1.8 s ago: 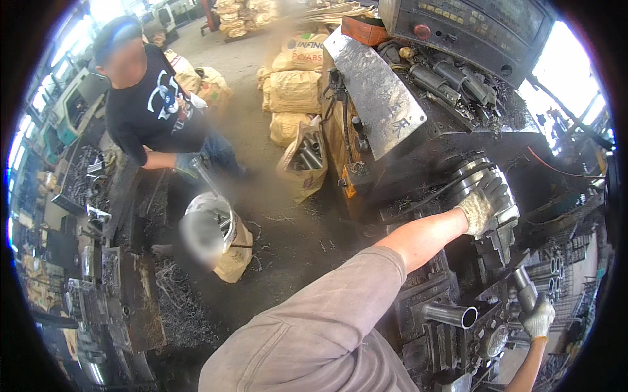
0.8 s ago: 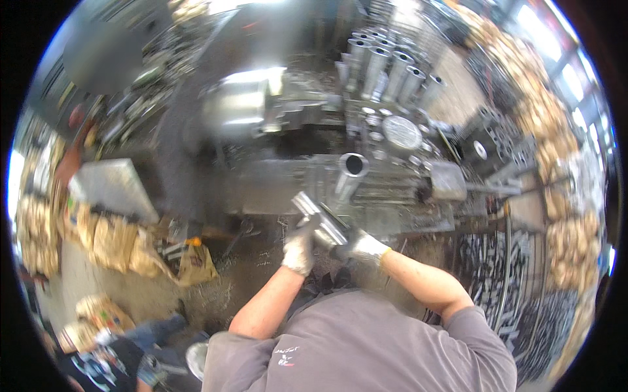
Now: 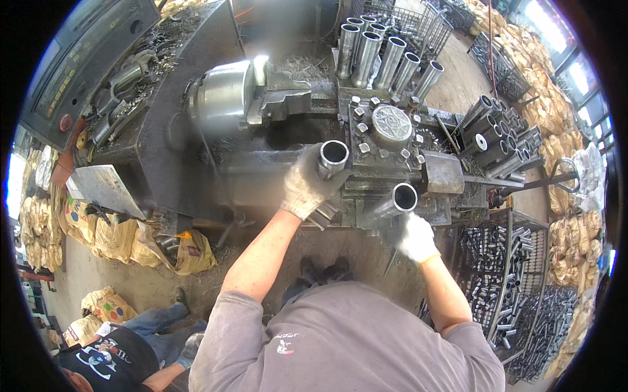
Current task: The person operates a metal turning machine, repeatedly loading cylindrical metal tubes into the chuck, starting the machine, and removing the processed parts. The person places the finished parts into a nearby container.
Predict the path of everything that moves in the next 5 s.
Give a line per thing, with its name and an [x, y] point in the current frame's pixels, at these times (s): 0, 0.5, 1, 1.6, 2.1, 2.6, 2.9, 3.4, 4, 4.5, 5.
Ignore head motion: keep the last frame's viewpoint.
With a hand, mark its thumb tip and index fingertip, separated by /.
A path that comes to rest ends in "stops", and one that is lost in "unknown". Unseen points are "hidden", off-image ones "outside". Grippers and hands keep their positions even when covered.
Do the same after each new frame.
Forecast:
shiny steel tube: [394, 204] [395, 207] [395, 207] [395, 207] [395, 207] [395, 207] [395, 207] [395, 207] [395, 207] [390, 204] [273, 374]
shiny steel tube: [331, 161] [259, 213] [306, 189] [329, 102] [321, 99] [327, 99] stops
split metal sleeve: [324, 213] [312, 201] [306, 194] [308, 98] hidden hidden hidden hidden hidden hidden hidden
left hand: [343, 174]/[322, 144] [226, 190]/[261, 187] [305, 172]/[325, 169] [244, 240]/[246, 241] [172, 252]/[186, 251] [173, 242]/[181, 246] [155, 228]/[140, 225] [108, 82]/[93, 76] [295, 265]/[292, 260] [308, 309]/[304, 308] [288, 373]/[284, 368]
right hand: [381, 233]/[388, 217] [318, 217]/[323, 208] [299, 226]/[308, 188] [347, 117]/[345, 105] [337, 116]/[333, 107] [323, 111]/[318, 92] [390, 89]/[388, 70] [458, 166]/[459, 149] [421, 219]/[419, 186] [392, 204]/[395, 184] [287, 358]/[272, 351]

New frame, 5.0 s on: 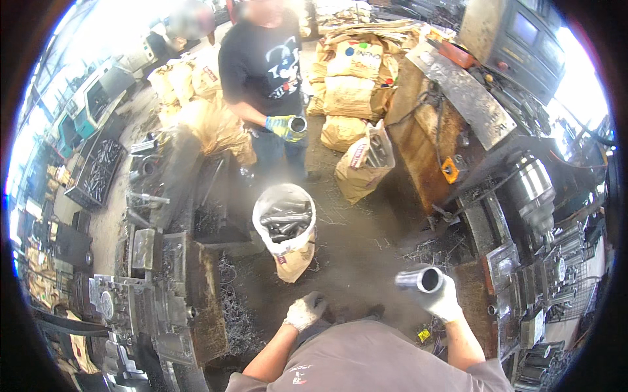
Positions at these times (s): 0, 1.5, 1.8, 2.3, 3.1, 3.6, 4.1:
shiny steel tube: [420, 280] [148, 304] stops
round steel lathe chuck: hidden [124, 383] [124, 383] [124, 383] hidden hidden [120, 370]
left hand: [324, 302]/[320, 297] outside outside [148, 387]/outside [119, 366]/[109, 361] [120, 362]/[110, 357] [105, 358]/[103, 361]
right hand: [408, 291]/[413, 274] [175, 309]/[161, 301] [177, 292]/[166, 285] [166, 276]/[157, 268] [226, 216]/[229, 205] [335, 168]/[339, 165] [109, 283]/[101, 283]

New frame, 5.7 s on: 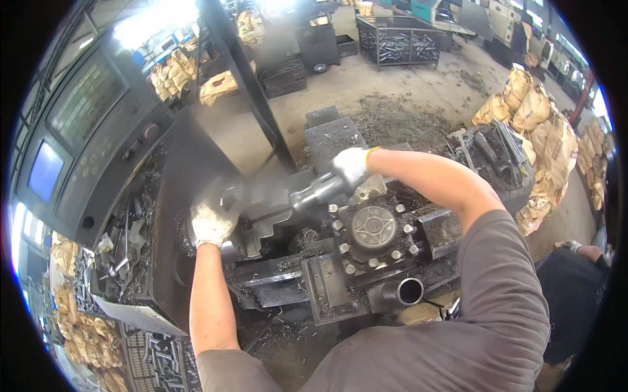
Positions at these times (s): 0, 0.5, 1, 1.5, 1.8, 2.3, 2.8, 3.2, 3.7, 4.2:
shiny steel tube: [402, 293] [402, 293] [402, 293] [402, 293] [402, 293] [402, 293] [333, 333] [290, 310] [329, 310] [321, 165]
shiny steel tube: [319, 190] [326, 189] [320, 307] [338, 290] [438, 339] hidden hidden hidden hidden hidden
split metal sleeve: [329, 186] [355, 199] [323, 310] [317, 302] [275, 306] [312, 321] [320, 336] [284, 316] [351, 326] [345, 168]
split metal sleeve half: hidden hidden hidden hidden [346, 301] [346, 301] [339, 292] [334, 286] [359, 322] [348, 160]
round steel lathe chuck: [224, 216] [239, 205] [226, 222] [226, 222] [226, 222] [226, 222] [226, 222] [226, 222] [221, 217] [222, 219]
left hand: [249, 195]/[224, 174] [249, 201]/[218, 176] [309, 294]/[328, 288] [304, 286]/[322, 279] [267, 285]/[283, 281] [293, 303]/[317, 293] [307, 310]/[334, 311] [272, 291]/[290, 285] [306, 205]/[295, 186] [265, 170]/[258, 167]
right hand: [354, 196]/[351, 183] [378, 240]/[393, 186] [316, 324]/[314, 315] [341, 326]/[347, 320] [441, 359]/[442, 352] [452, 301]/[460, 278] [347, 326]/[337, 306] [331, 305]/[342, 284] [338, 355]/[336, 306] [360, 195]/[347, 152]

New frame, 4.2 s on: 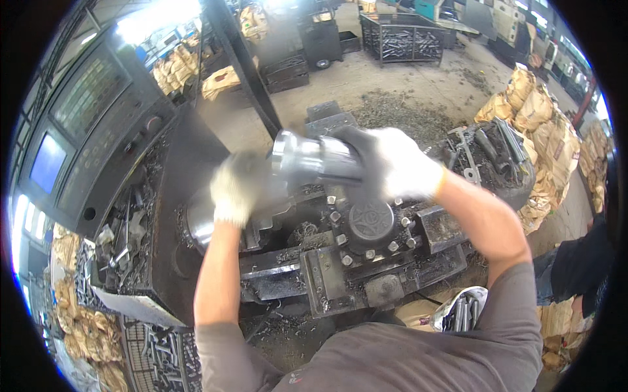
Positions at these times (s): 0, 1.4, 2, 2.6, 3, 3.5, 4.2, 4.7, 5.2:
shiny steel tube: [312, 159] [293, 197] [293, 197] hidden hidden hidden hidden hidden hidden
left hand: [257, 166]/[251, 163] [260, 329]/[258, 322] [166, 188]/[141, 172] [308, 282]/[313, 273] [398, 363]/[402, 354] outside outside outside outside
right hand: [351, 189]/[337, 146] [322, 199]/[310, 169] [463, 271]/[463, 245] [447, 367]/[460, 352] outside unknown

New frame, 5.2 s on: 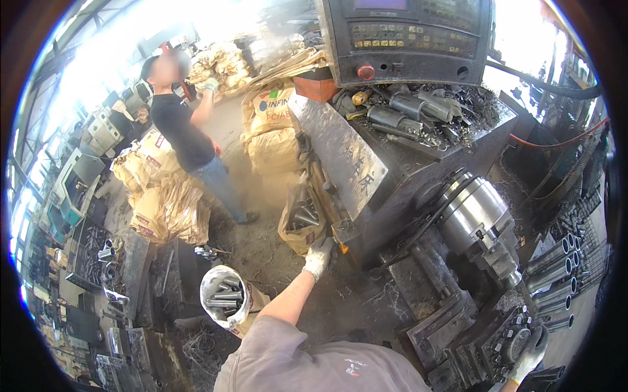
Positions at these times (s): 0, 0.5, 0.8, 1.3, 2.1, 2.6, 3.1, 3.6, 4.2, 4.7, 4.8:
round steel lathe chuck: [474, 215] [474, 215] [474, 215] [474, 215] [474, 215] [468, 202] [464, 202] [472, 207] [472, 208] [467, 208] [473, 211]
left hand: [331, 238]/[333, 245] [335, 249]/[339, 255] [356, 281]/[358, 287] [376, 299]/[374, 302] [455, 274]/[470, 248] [478, 224]/[486, 199] [465, 240]/[487, 200] [465, 237]/[491, 201] [473, 226]/[481, 211] [481, 231]/[500, 200] [483, 241]/[502, 205]
right hand: [539, 330]/[540, 326] [540, 329]/[541, 326] [539, 328]/[540, 326] [539, 329]/[540, 327] [538, 330]/[540, 327] [529, 320]/[534, 320] [516, 291]/[529, 279] [545, 278]/[544, 271] [563, 286]/[572, 270] [561, 283]/[563, 284] [564, 284]/[568, 286]

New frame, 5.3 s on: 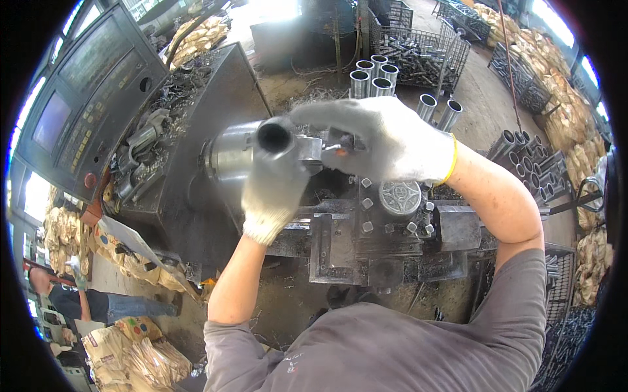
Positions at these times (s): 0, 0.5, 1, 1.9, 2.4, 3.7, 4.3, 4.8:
shiny steel tube: [327, 153] [324, 150] [357, 147] [328, 270] [357, 274] [402, 272] stops
shiny steel tube: [275, 142] [290, 201] [362, 218] [359, 228] [359, 228] [272, 260] [298, 261] [346, 150]
split metal sleeve: hidden hidden [344, 145] [345, 275] [331, 284] [325, 255] [311, 275] [340, 152]
left hand: [305, 173]/[283, 152] [322, 212]/[308, 201] [362, 238]/[348, 213] [335, 267]/[336, 260] [319, 264]/[333, 263] [237, 240]/[270, 235] [304, 223]/[325, 217] [270, 262]/[274, 260]
right hand: [335, 150]/[309, 114] [331, 162]/[335, 155] [375, 158]/[366, 143] [354, 299]/[371, 274] [365, 296]/[366, 285] [332, 271]/[333, 266] [307, 302]/[314, 257] [370, 158]/[365, 145]

